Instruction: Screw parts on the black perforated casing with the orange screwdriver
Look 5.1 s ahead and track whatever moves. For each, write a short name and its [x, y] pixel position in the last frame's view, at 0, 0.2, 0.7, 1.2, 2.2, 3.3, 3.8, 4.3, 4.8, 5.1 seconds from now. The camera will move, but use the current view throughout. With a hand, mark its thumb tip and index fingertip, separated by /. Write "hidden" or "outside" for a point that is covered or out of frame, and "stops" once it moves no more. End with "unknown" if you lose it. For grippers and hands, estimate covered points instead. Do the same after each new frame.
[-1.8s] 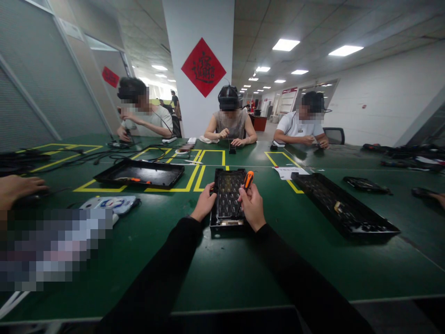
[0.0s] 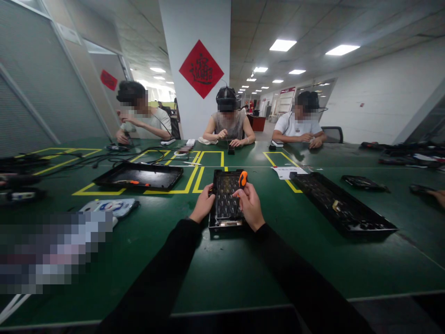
left hand: [214, 196]/[215, 184] [213, 196]/[215, 184] [214, 196]/[215, 183] [214, 196]/[215, 184] [213, 196]/[215, 183] [213, 196]/[215, 184] [213, 196]/[215, 184] [213, 196]/[215, 184] [213, 193]/[214, 182] [234, 208]/[235, 207]

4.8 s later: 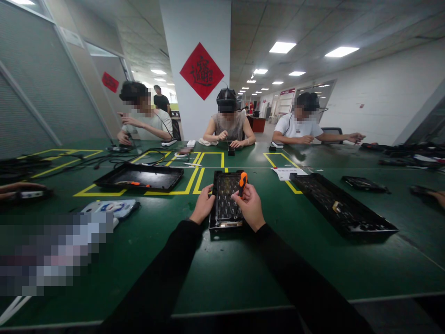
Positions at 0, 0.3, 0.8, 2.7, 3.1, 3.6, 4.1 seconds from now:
left hand: [213, 195]/[214, 183] [234, 209]/[235, 209] [235, 221]/[236, 217] [235, 220]/[237, 216] [234, 219]/[236, 215] [221, 192]/[222, 192] [214, 196]/[215, 188]

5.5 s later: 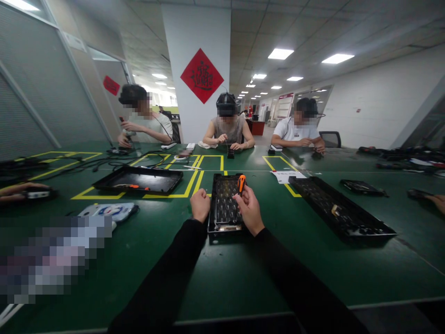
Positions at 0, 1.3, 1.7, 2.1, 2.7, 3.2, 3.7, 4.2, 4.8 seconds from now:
left hand: [205, 198]/[203, 200] [212, 192]/[211, 202] [215, 196]/[210, 202] [215, 196]/[210, 203] [234, 221]/[237, 218] stops

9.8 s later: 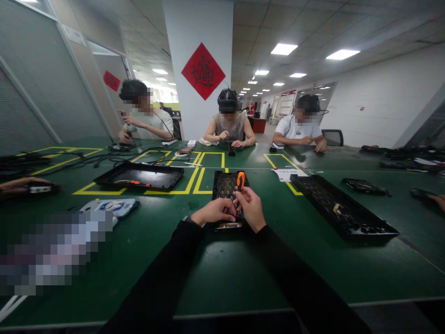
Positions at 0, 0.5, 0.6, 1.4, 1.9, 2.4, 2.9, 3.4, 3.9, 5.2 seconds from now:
left hand: [236, 221]/[235, 217] [235, 222]/[235, 216] [235, 221]/[235, 216] [236, 221]/[235, 216] [221, 191]/[221, 197] [214, 195]/[209, 201] [214, 195]/[209, 201] [214, 195]/[209, 201] [212, 193]/[205, 201] [215, 195]/[207, 201]

